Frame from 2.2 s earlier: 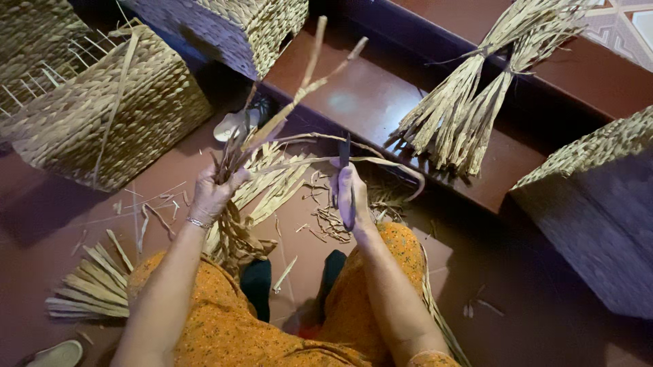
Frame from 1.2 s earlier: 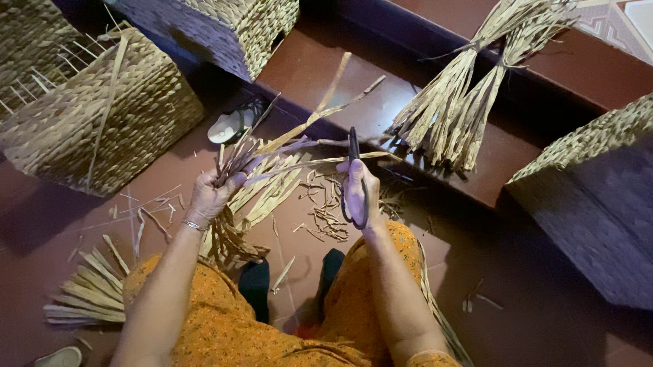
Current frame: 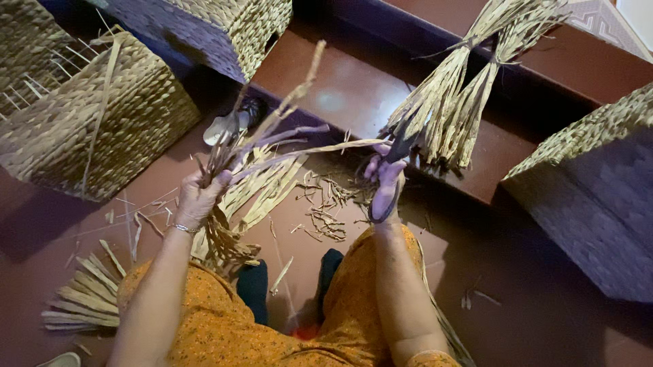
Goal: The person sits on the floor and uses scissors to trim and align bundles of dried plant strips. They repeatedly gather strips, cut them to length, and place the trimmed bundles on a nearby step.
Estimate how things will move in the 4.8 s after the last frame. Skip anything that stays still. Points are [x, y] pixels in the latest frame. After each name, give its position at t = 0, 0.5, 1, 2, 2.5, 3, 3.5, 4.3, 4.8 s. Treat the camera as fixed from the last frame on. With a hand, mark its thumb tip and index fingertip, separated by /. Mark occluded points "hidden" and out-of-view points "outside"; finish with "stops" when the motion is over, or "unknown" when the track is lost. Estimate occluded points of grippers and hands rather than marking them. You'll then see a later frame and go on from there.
black scissors: [392, 168] [388, 175] [335, 198] [338, 187] [350, 186] [314, 202] [294, 241] [307, 243] [307, 243]
small bunch of dried strips: [212, 178] [204, 178] [188, 178] [179, 184] [180, 184] [179, 176] [148, 176] [225, 181] [301, 173]
left hand: [229, 177]/[229, 174] [222, 176]/[219, 179] [203, 162]/[204, 171] [189, 168]/[189, 176] [192, 170]/[191, 181] [199, 164]/[195, 157] [139, 153]/[157, 166] [220, 163]/[234, 170] [328, 178]/[313, 154]
right hand: [406, 164]/[379, 146] [398, 164]/[369, 144] [339, 180]/[320, 194] [352, 163]/[322, 175] [364, 160]/[334, 176] [307, 203]/[316, 188] [284, 245]/[294, 220] [233, 203]/[231, 172] [306, 177]/[295, 166]

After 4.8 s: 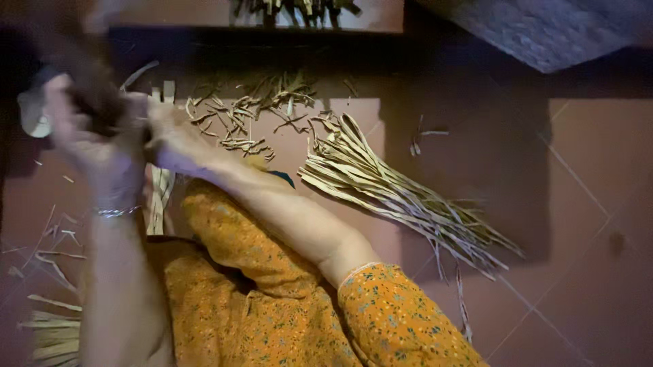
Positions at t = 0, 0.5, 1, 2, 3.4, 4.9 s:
small bunch of dried strips: [112, 107] [345, 146] [388, 191] hidden hidden hidden
large bundle of dried strips: [393, 192] [393, 192] [393, 192] [393, 192] [371, 101] [28, 121]
left hand: [142, 95]/[94, 70] [127, 136]/[99, 106] [135, 141]/[103, 108] [141, 146]/[121, 129] [121, 129]/[92, 105] [100, 78]/[106, 70]
right hand: [134, 106]/[109, 99] [405, 153]/[401, 151] [416, 195]/[412, 194] [387, 188]/[388, 162] [393, 133]/[393, 109] [18, 107]/outside

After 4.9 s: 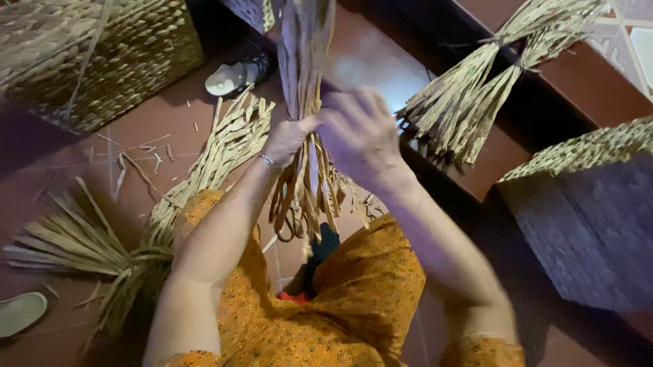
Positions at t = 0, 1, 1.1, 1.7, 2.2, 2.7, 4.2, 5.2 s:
large bundle of dried strips: [304, 122] [303, 135] [304, 135] [293, 129] [297, 128] [290, 131] [364, 147] [358, 146]
single thin dried strip: hidden hidden hidden [325, 95] [315, 82] [376, 117] hidden hidden
left hand: [323, 119]/[322, 115] [320, 138]/[323, 132] [320, 138]/[321, 132] [308, 141]/[311, 134] [315, 141]/[317, 135] [310, 137]/[311, 134] [332, 146]/[342, 133] [361, 143]/[359, 140]
right hand: [322, 119]/[320, 112] [333, 162]/[332, 154] [334, 160]/[332, 155] [334, 165]/[332, 160] [325, 164]/[330, 158] [366, 140]/[363, 137] [382, 130]/[375, 132] [344, 142]/[351, 126]

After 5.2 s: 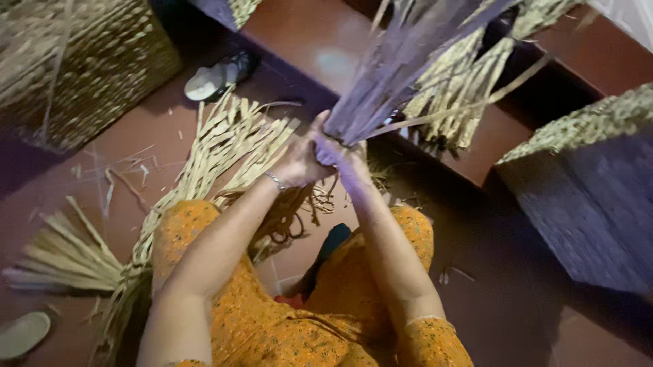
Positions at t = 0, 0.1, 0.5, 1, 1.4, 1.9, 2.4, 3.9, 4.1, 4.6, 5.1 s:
large bundle of dried strips: [337, 138] [335, 140] [281, 127] [293, 130] [311, 132] [312, 136] [317, 135] [344, 136] [343, 136] [343, 142] [362, 140]
single thin dried strip: hidden hidden [374, 158] [450, 118] [364, 124] [353, 125] [324, 146] [309, 129] [306, 121] [301, 123] [330, 122]
left hand: [339, 134]/[340, 131] [333, 148]/[329, 129] [301, 131]/[298, 121] [314, 139]/[311, 125] [329, 150]/[329, 150] [331, 153]/[333, 147] [332, 152]/[294, 122] [331, 144]/[329, 133] [326, 138]/[323, 127] [312, 123]/[313, 130] [317, 135]/[315, 144]
right hand: [319, 135]/[328, 117] [314, 137]/[325, 118] [396, 108]/[392, 107] [419, 116]/[415, 109] [366, 123]/[357, 116] [353, 125]/[345, 120] [327, 143]/[330, 138] [330, 141]/[328, 125] [329, 137]/[325, 129] [332, 147]/[329, 132] [348, 135]/[352, 133]

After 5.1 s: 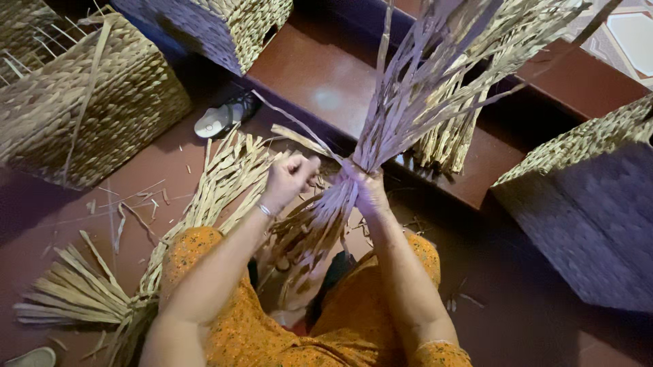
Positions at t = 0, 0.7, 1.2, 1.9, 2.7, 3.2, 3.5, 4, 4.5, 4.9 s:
large bundle of dried strips: [359, 168] [343, 172] [342, 174] [335, 180] [333, 181] [329, 179] [330, 178] [277, 139] [265, 135] [363, 130]
single thin dried strip: [329, 153] [322, 175] [328, 179] [320, 185] [320, 190] hidden hidden hidden hidden hidden
left hand: [317, 165]/[316, 173] [310, 175]/[310, 166] [317, 199]/[317, 198] [309, 201]/[311, 195] [311, 201]/[313, 198] [304, 185]/[305, 179] [326, 215]/[318, 191] [282, 144]/[278, 128] [259, 129]/[249, 110] [340, 212]/[311, 171]
right hand: [346, 164]/[350, 162] [330, 175]/[329, 168] [329, 178]/[330, 172] [321, 180]/[324, 170] [320, 180]/[324, 171] [318, 187]/[318, 175] [324, 180]/[324, 158] [309, 223]/[325, 160] [295, 231]/[309, 188] [341, 184]/[347, 170]

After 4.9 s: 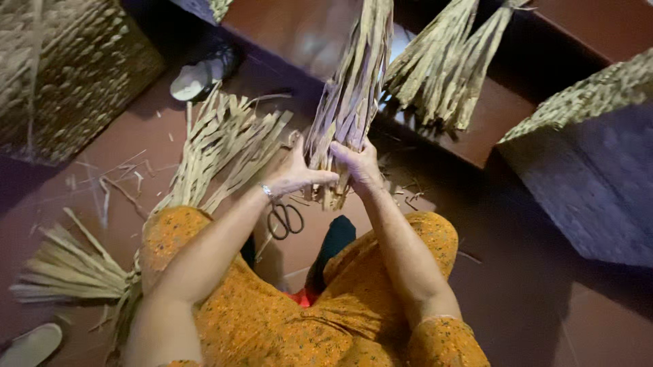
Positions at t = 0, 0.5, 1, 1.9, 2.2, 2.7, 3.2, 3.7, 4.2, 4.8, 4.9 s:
large bundle of dried strips: [357, 82] [380, 43] [490, 9] [450, 59] stops
handful of flat dried strips: hidden [245, 166] [245, 166] [245, 166] [245, 166] [245, 166] [250, 166] [284, 178] [289, 183] [281, 173] [272, 172]
left hand: [334, 176]/[302, 131] [328, 161]/[319, 130] [320, 166]/[318, 141] [230, 144]/[232, 138] [201, 151]/[200, 148] [231, 206]/[212, 183] [235, 185]/[232, 182] [249, 201]/[251, 208] [231, 247]/[225, 233] [258, 175]/[252, 160] [272, 169]/[266, 162]
right hand: [335, 145]/[340, 129] [333, 159]/[349, 132] [433, 89]/[465, 66] [469, 84]/[479, 79] [363, 106]/[363, 99] [300, 146]/[300, 140] [285, 177]/[281, 173] [276, 157]/[270, 155] [304, 150]/[288, 151] [268, 170]/[254, 175] [260, 184]/[247, 186]

